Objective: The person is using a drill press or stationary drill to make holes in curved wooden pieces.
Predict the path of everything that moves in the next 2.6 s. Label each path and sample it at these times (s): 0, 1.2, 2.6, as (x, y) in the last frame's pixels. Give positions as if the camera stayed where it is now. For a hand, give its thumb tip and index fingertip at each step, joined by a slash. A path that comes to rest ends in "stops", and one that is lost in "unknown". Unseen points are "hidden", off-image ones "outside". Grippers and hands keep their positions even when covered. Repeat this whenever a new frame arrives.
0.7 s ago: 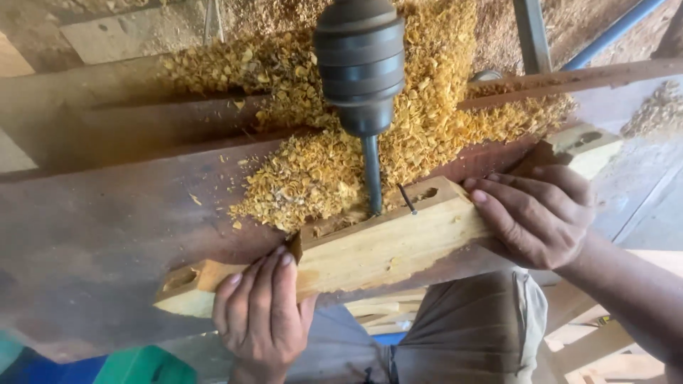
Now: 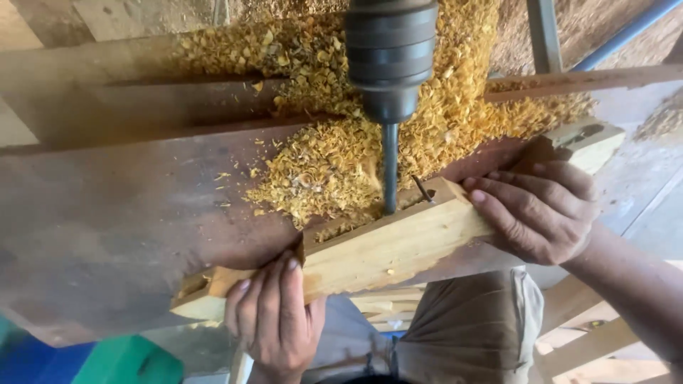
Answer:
curved light wooden piece with slots: (393, 243) (445, 216) (387, 246)
left hand: (313, 271)/(288, 254) (358, 230)/(358, 199) (313, 280)/(282, 253)
right hand: (478, 210)/(475, 189) (516, 225)/(550, 184) (482, 222)/(475, 200)

